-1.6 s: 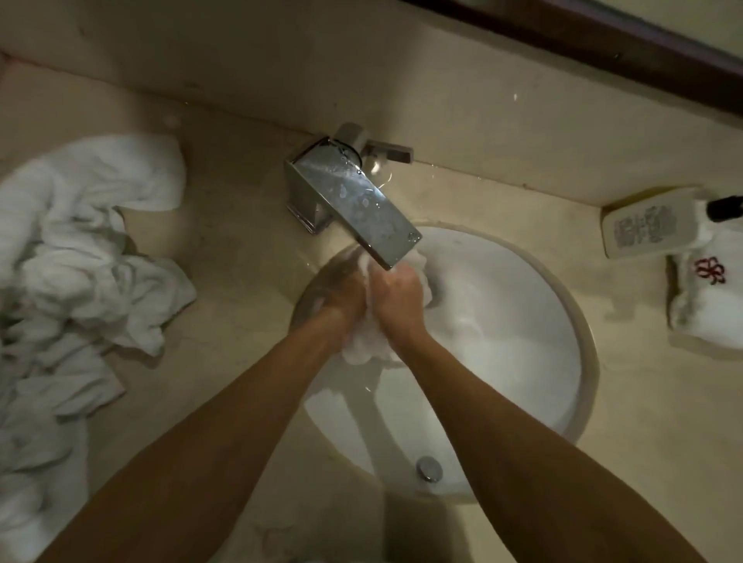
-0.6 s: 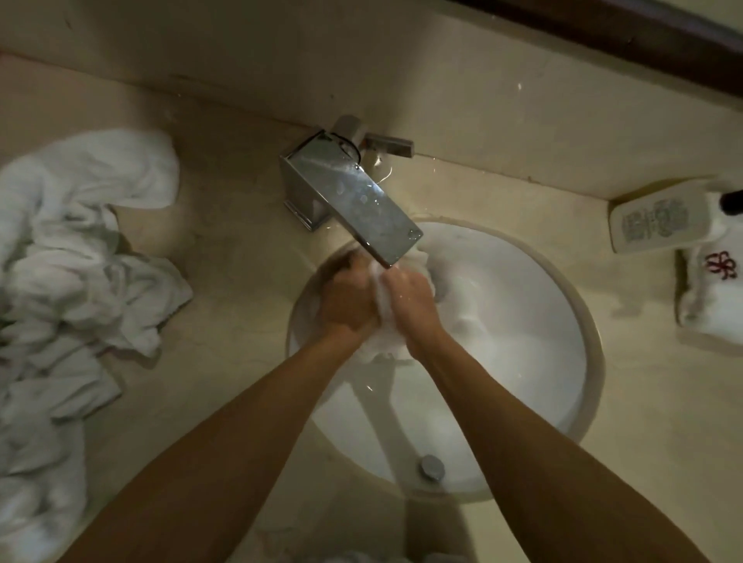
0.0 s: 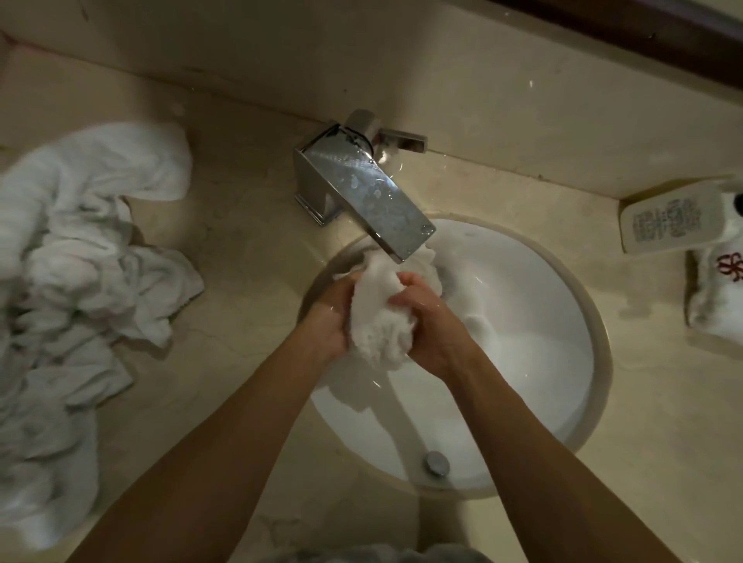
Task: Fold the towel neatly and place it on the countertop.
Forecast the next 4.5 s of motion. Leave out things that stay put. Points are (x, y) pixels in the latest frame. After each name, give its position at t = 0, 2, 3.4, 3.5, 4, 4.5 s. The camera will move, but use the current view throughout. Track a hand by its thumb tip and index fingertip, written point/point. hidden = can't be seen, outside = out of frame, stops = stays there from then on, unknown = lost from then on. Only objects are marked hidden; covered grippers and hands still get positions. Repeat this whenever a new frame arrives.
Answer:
small wet white towel: (384, 311) (382, 319) (388, 325) (390, 318) (378, 324) (411, 345)
left hand: (368, 274)/(391, 289) (373, 261)/(381, 268) (378, 299)/(397, 315) (384, 306)/(398, 316) (362, 272)/(383, 282) (351, 335)/(353, 321)
right hand: (384, 294)/(378, 279) (372, 255)/(368, 252) (385, 277)/(387, 289) (405, 264)/(404, 282) (373, 294)/(365, 301) (489, 322)/(444, 315)

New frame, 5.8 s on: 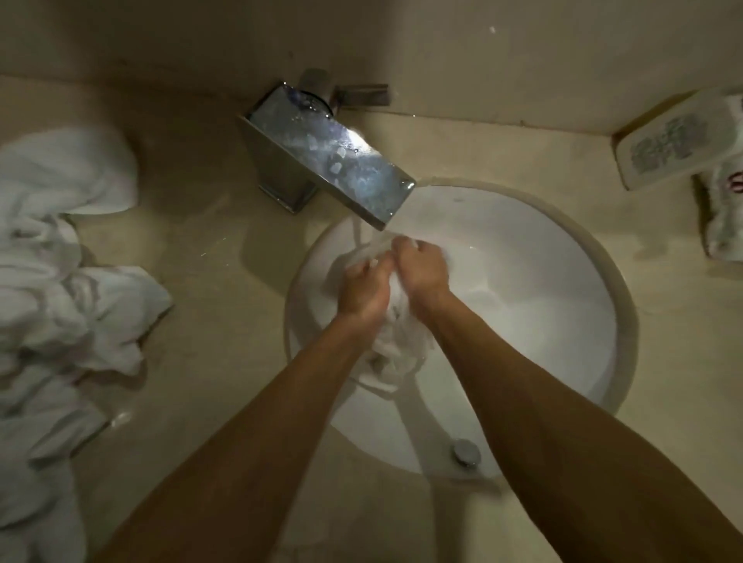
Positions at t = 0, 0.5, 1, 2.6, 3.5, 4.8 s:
small wet white towel: (392, 322) (380, 319) (376, 323) (394, 302) (453, 346) (435, 364)
left hand: (379, 252)/(385, 260) (361, 247)/(364, 249) (358, 275)/(363, 288) (379, 240)/(391, 242) (354, 327)/(354, 297) (405, 338)/(394, 353)
right hand: (390, 235)/(378, 253) (391, 258)/(387, 275) (367, 238)/(362, 240) (389, 212)/(387, 233) (555, 315)/(543, 335) (478, 358)/(453, 365)

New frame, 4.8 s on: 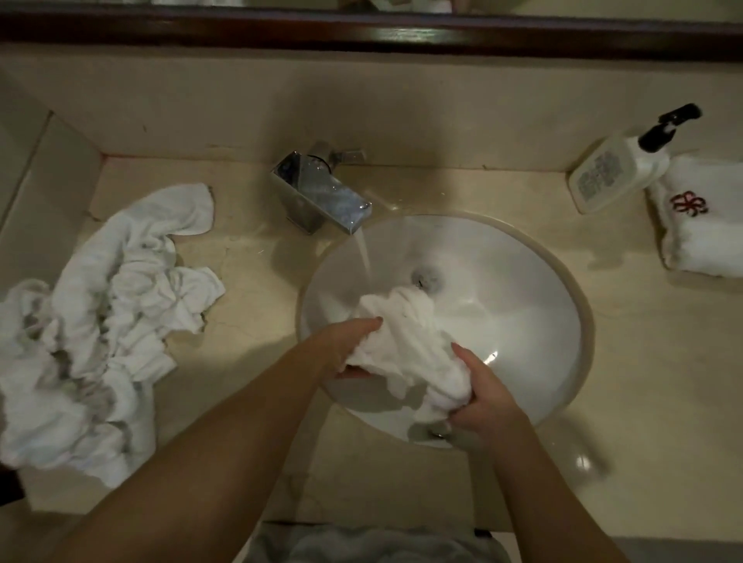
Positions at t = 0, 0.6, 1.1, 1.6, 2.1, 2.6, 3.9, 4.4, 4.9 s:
small wet white towel: (411, 348) (386, 304) (369, 315) (377, 314) (366, 316) (378, 317) (378, 287) (375, 315) (375, 311)
left hand: (386, 325)/(380, 340) (345, 260)/(357, 275) (345, 250)/(361, 252) (363, 251)/(377, 258) (343, 260)/(338, 257) (377, 245)/(374, 251) unknown
right hand: (444, 344)/(429, 352) (404, 255)/(392, 265) (341, 241)/(347, 249) (372, 236)/(370, 252) (362, 249)/(354, 260) (386, 249)/(373, 254) (386, 232)/(381, 246) (355, 242)/(356, 251) (367, 263)/(360, 283)

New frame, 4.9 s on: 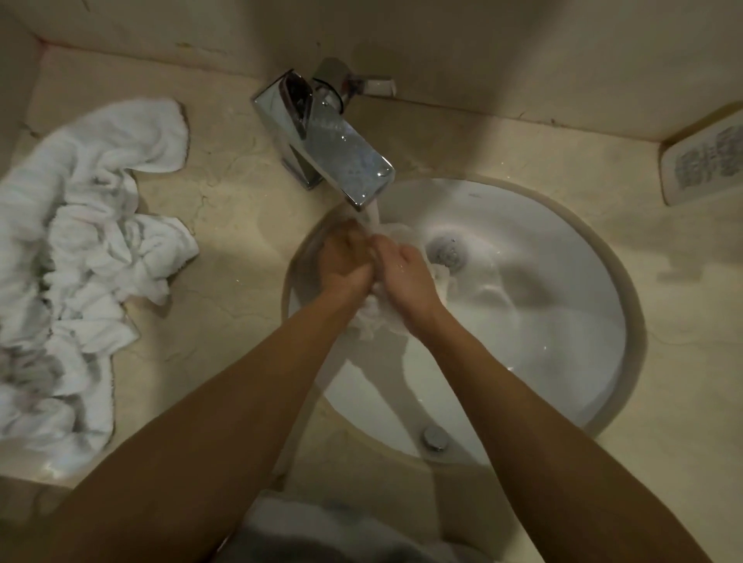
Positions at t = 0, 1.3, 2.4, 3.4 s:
left hand: (362, 234)/(359, 234) (364, 251)/(381, 267) (371, 235)/(375, 241) (330, 271)/(374, 275)
right hand: (378, 237)/(366, 261) (384, 245)/(377, 258) (382, 222)/(375, 237) (448, 287)/(411, 285)

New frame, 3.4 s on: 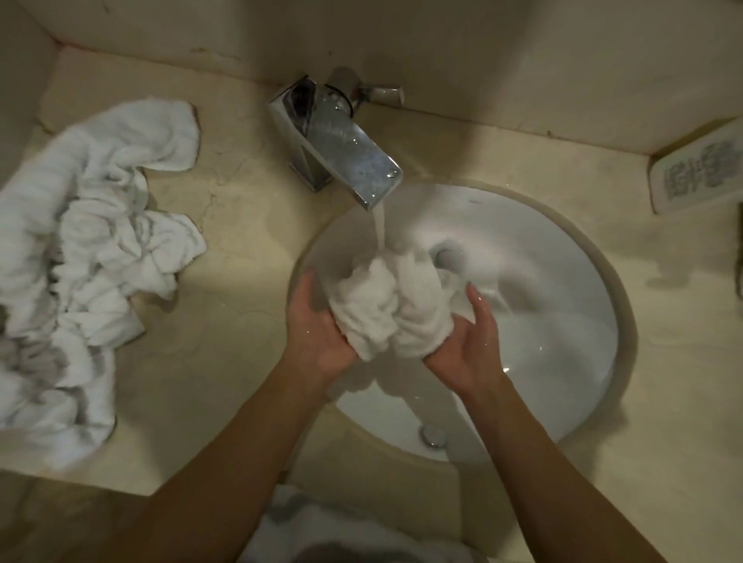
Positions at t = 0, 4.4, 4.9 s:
small wet white towel: (392, 304) (378, 295) (376, 301)
right hand: (448, 288)/(411, 287) (386, 218)/(372, 239) (392, 222)/(373, 237)

